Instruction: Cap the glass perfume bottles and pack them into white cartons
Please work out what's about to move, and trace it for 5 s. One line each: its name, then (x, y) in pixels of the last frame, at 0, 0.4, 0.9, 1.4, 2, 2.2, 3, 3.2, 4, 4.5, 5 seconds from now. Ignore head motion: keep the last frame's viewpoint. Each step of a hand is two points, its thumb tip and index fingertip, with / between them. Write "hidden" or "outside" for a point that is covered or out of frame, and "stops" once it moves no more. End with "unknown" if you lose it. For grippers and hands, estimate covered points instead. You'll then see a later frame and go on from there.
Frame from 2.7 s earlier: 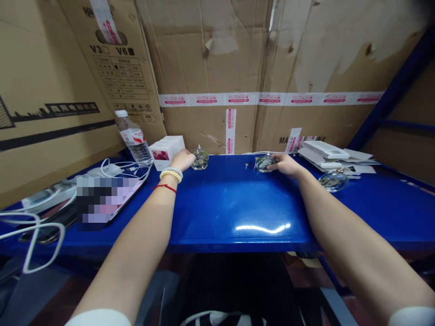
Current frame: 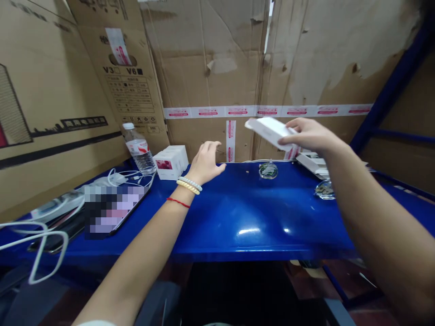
white carton with yellow flower picture: (273, 132) (230, 162) (224, 154) (223, 157) (218, 161) (215, 161) (229, 170) (232, 181) (229, 152) (235, 148) (241, 155)
left hand: (222, 165)/(220, 147) (220, 166)/(220, 160) (220, 168)/(212, 162) (220, 170)/(212, 165) (220, 168)/(211, 164) (218, 163)/(213, 161) (222, 168)/(228, 165) (216, 162)/(220, 164) (227, 171)/(231, 165) (227, 172)/(226, 166) (231, 181)/(221, 157)
right hand: (271, 146)/(275, 133) (254, 133)/(252, 142) (270, 165)/(266, 165) (272, 166)/(270, 167) (249, 159)/(246, 158) (248, 172)/(246, 170) (231, 166)/(230, 166) (233, 174)/(230, 173) (240, 156)/(238, 159) (237, 159)/(240, 156) (242, 161)/(245, 154)

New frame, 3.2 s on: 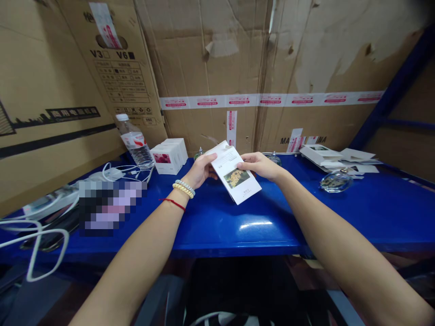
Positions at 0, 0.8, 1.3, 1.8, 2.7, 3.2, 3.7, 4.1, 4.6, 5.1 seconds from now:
white carton with yellow flower picture: (235, 174) (231, 143) (238, 139) (244, 147) (233, 153) (238, 153) (236, 154) (234, 152) (231, 146) (232, 145)
left hand: (217, 154)/(222, 156) (229, 164)/(233, 158) (229, 165)/(227, 159) (233, 175)/(223, 150) (228, 166)/(227, 152) (235, 177)/(232, 154) (236, 177)/(232, 154) (231, 166)/(228, 148) (224, 162)/(224, 145) (223, 156)/(225, 144)
right hand: (235, 166)/(232, 166) (242, 148)/(240, 151) (240, 151)/(242, 148) (245, 153)/(248, 146) (240, 174)/(236, 147) (241, 167)/(241, 146) (237, 166)/(241, 148) (239, 162)/(240, 147) (234, 167)/(240, 148) (233, 165)/(239, 148)

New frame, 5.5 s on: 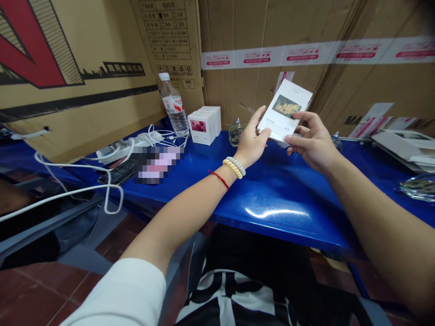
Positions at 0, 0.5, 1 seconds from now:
left hand: (267, 128)/(263, 105) (273, 127)/(268, 112) (275, 126)/(272, 115)

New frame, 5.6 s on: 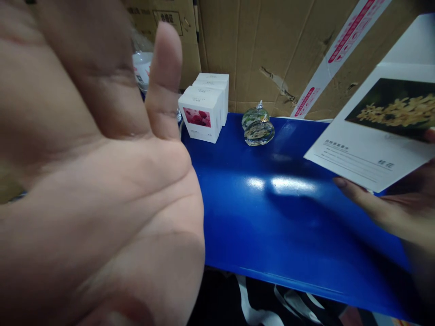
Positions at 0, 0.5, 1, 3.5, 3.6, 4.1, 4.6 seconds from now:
white carton with yellow flower picture: hidden hidden (413, 110) outside outside outside (428, 126)
black smartphone: hidden hidden hidden (95, 200) (94, 204) (92, 209) (94, 211)

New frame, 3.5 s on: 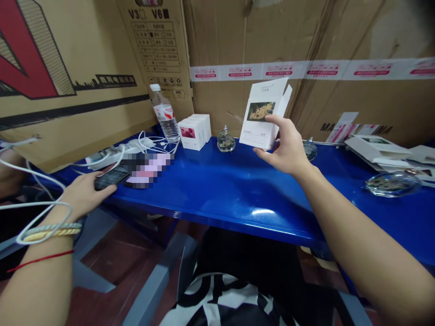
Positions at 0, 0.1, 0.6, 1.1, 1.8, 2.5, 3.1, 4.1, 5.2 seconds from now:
left hand: (116, 184)/(106, 175) (117, 185)/(104, 176) (115, 185)/(99, 179) (114, 184)/(107, 176) (114, 183)/(109, 177) (120, 178)/(108, 169) (117, 182)/(109, 168) (119, 180)/(113, 164) (117, 170)/(122, 169)

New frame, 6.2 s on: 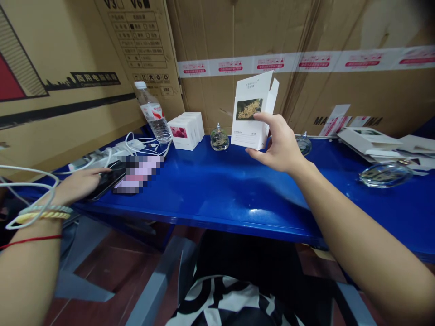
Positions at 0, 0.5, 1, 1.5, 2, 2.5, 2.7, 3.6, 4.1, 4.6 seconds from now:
white carton with yellow flower picture: (252, 111) (251, 113) (252, 112) (250, 117) (262, 114) (254, 120) (248, 126) (256, 149) (253, 143) (239, 152)
black smartphone: (106, 181) (103, 184) (106, 177) (95, 186) stops
left hand: (101, 177)/(110, 172) (93, 177)/(106, 177) (101, 174)/(102, 156) (216, 197)/(226, 181) (254, 114)/(243, 103) (250, 123)/(237, 119) (244, 120)/(246, 125) (256, 159)/(256, 142) (256, 157)/(254, 142) (234, 166)/(242, 154)
right hand: (248, 150)/(253, 115) (250, 149)/(253, 115) (251, 149)/(253, 115) (248, 151)/(249, 120) (253, 145)/(258, 117) (250, 150)/(254, 125) (249, 157)/(251, 130) (316, 124)/(322, 114) (320, 126)/(323, 123) (300, 147)/(300, 143)

